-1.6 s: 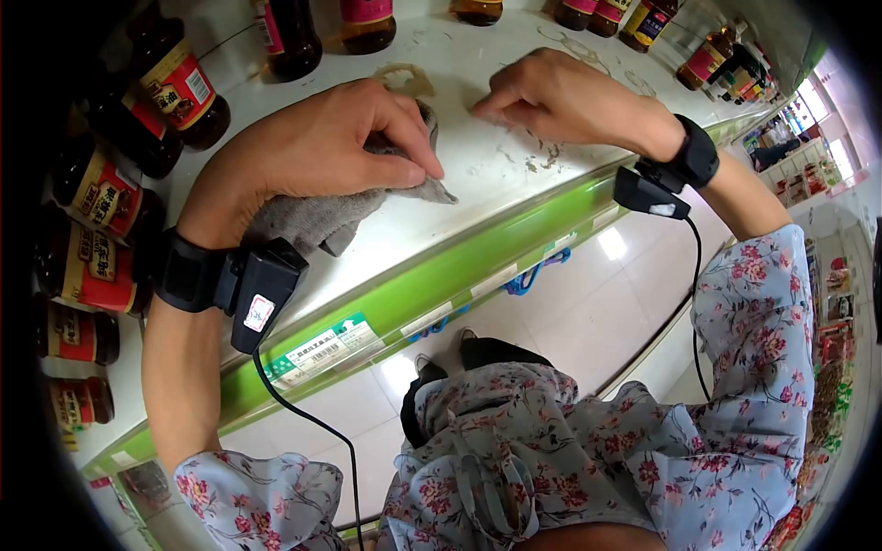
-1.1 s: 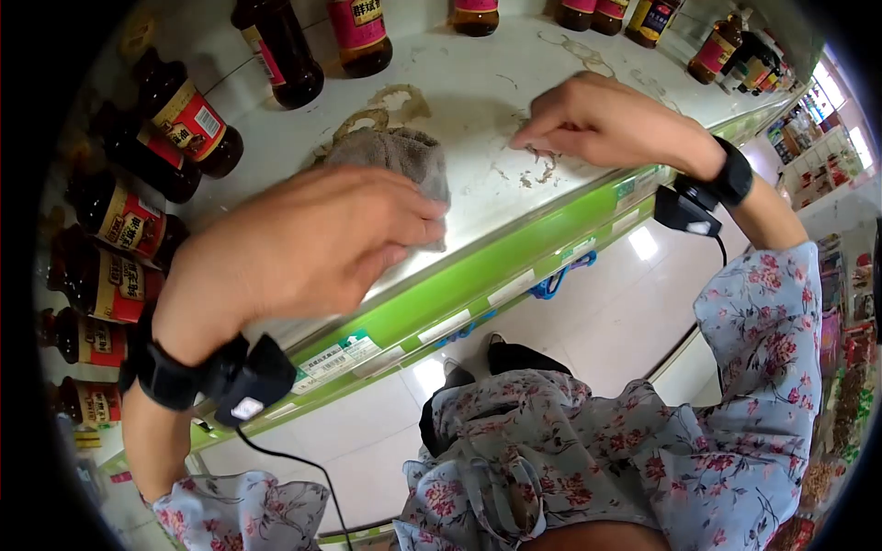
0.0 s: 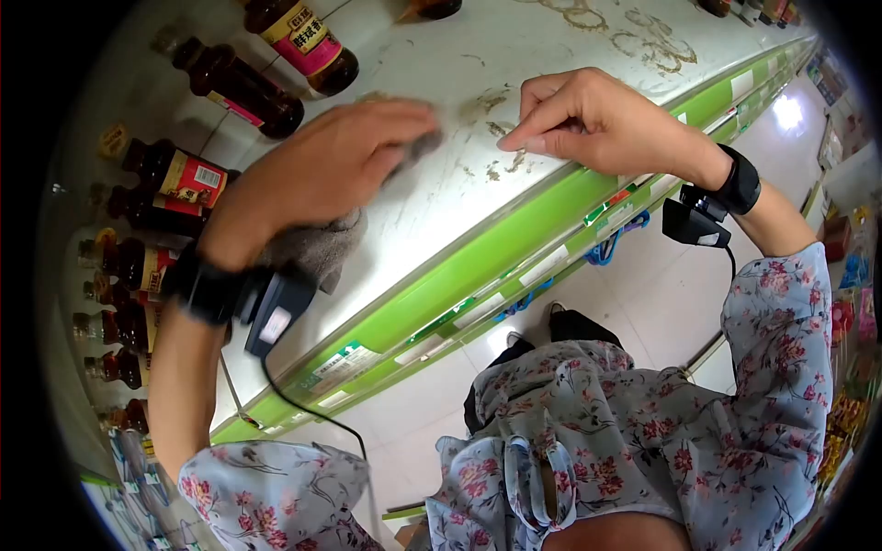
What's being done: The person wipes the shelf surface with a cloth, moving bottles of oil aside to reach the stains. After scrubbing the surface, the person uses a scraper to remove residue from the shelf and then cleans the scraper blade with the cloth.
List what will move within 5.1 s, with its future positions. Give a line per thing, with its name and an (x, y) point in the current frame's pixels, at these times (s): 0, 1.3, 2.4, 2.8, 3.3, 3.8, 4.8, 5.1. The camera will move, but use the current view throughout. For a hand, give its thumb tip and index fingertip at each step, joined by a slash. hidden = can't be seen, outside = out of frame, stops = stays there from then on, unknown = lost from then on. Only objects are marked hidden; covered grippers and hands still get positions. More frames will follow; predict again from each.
gray cloth: (328, 237) (341, 247) (349, 195) stops
left hand: (386, 159)/(433, 132) (422, 155)/(477, 124) (387, 130)/(435, 99) (391, 135)/(437, 102) (391, 137)/(436, 101) (393, 141)/(437, 102) stops
right hand: (527, 151)/(510, 146) (532, 139)/(499, 133) (512, 135)/(503, 132) (499, 131)/(484, 127) (510, 128)/(492, 127) (489, 137)/(473, 138) (500, 143)/(484, 143) (498, 144)/(506, 133)

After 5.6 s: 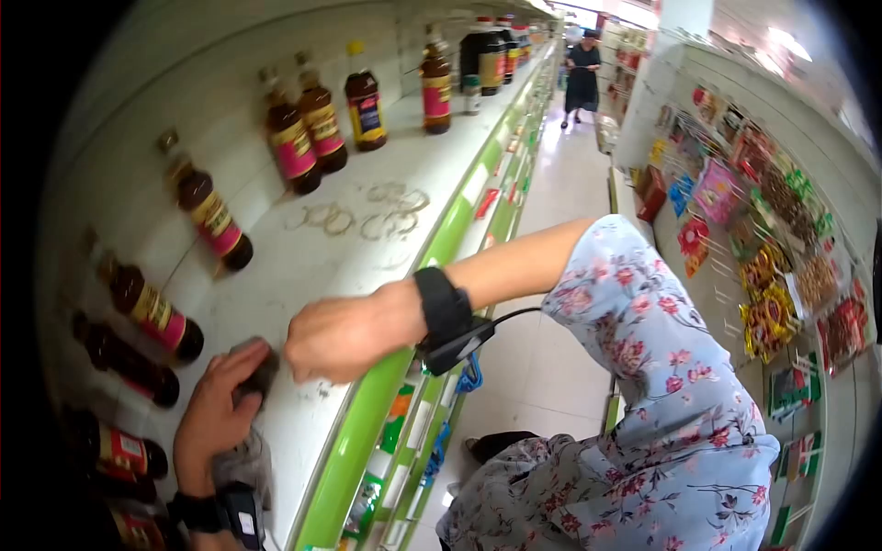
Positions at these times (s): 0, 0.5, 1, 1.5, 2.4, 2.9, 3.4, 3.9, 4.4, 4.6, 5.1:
gray cloth: (252, 444) (273, 423) (270, 400) (272, 401) (282, 442) (244, 546) (241, 507) (277, 492) (248, 526) (251, 529) (244, 518)
left hand: (250, 397)/(261, 347) (275, 453)/(298, 407) (275, 451)/(302, 413) (281, 450)/(304, 412) (283, 425)/(300, 386) (232, 497)/(235, 483) (246, 476)/(240, 451) (289, 457)/(275, 432) (243, 475)/(233, 459) (243, 480)/(233, 467) (242, 479)/(233, 466)
right hand: (322, 374)/(321, 366) (334, 388)/(334, 386) (341, 376)/(338, 378) (335, 383)/(341, 377) (343, 381)/(343, 378) (368, 358)/(348, 357) (421, 364)/(403, 357) (512, 325)/(495, 327) (502, 361)/(478, 367) (497, 371)/(473, 378) (502, 369)/(479, 375)

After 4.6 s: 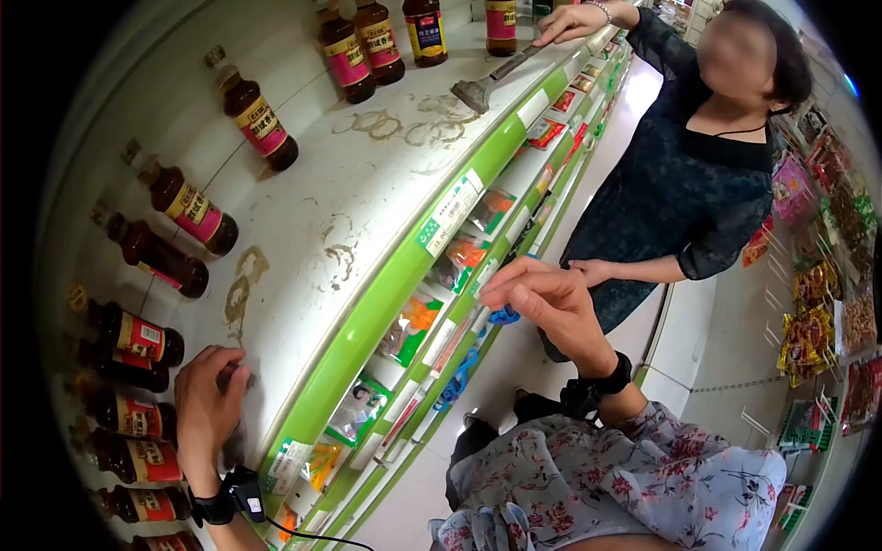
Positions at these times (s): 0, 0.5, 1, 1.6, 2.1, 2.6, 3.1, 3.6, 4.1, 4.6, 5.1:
right hand: (511, 297)/(486, 300) (518, 296)/(494, 299) (499, 295)/(478, 301) (492, 295)/(470, 303) (493, 301)/(472, 306) (493, 307)/(475, 311) (492, 308)/(473, 312) (492, 308)/(473, 312) (491, 311)/(473, 317) (573, 141)/(552, 130) (544, 50)/(537, 68)

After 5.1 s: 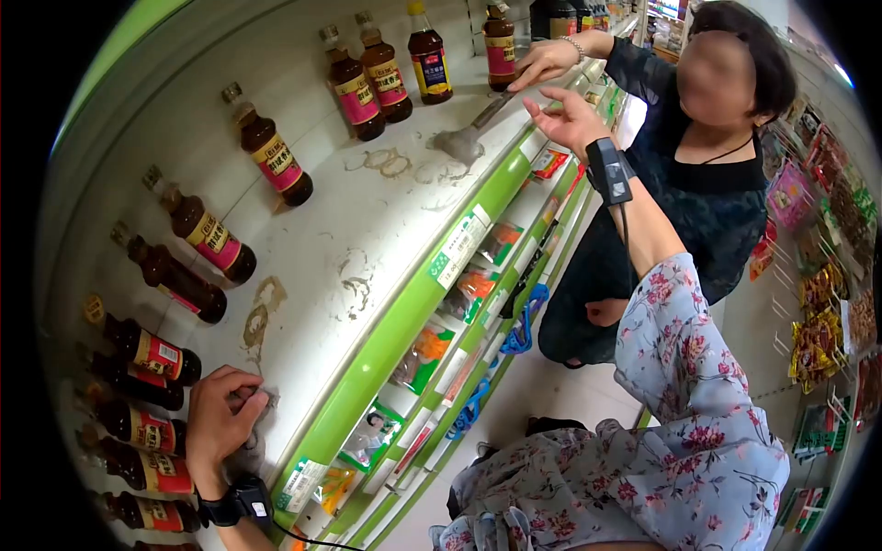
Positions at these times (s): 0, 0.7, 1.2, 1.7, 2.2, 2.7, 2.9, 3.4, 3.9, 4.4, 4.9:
gray cloth: (255, 434) (253, 417) (252, 442) (240, 438) (228, 435) (217, 431) stops
long-handled metal scraper: (491, 112) (420, 144) (357, 146) (309, 358) (288, 490) (236, 495) (227, 499) (245, 501) (252, 492) (243, 474) (229, 453)
left hand: (259, 399)/(258, 384) (260, 397)/(254, 382) (251, 373)/(247, 353) (233, 298)/(276, 298) (265, 487)/(274, 425) (247, 550)/(223, 501) outside/(213, 507) outside/(233, 512) outside/(239, 507) (251, 533)/(231, 481) (229, 509)/(216, 458)
right hand: (542, 85)/(536, 102) (437, 101)/(431, 103) (361, 113)/(351, 123) (294, 378)/(272, 361) (299, 442)/(271, 449) (260, 484)/(247, 470) (251, 488)/(243, 476) (268, 498)/(252, 486) (273, 487)/(253, 480) (262, 472)/(250, 461) (249, 459)/(238, 441)

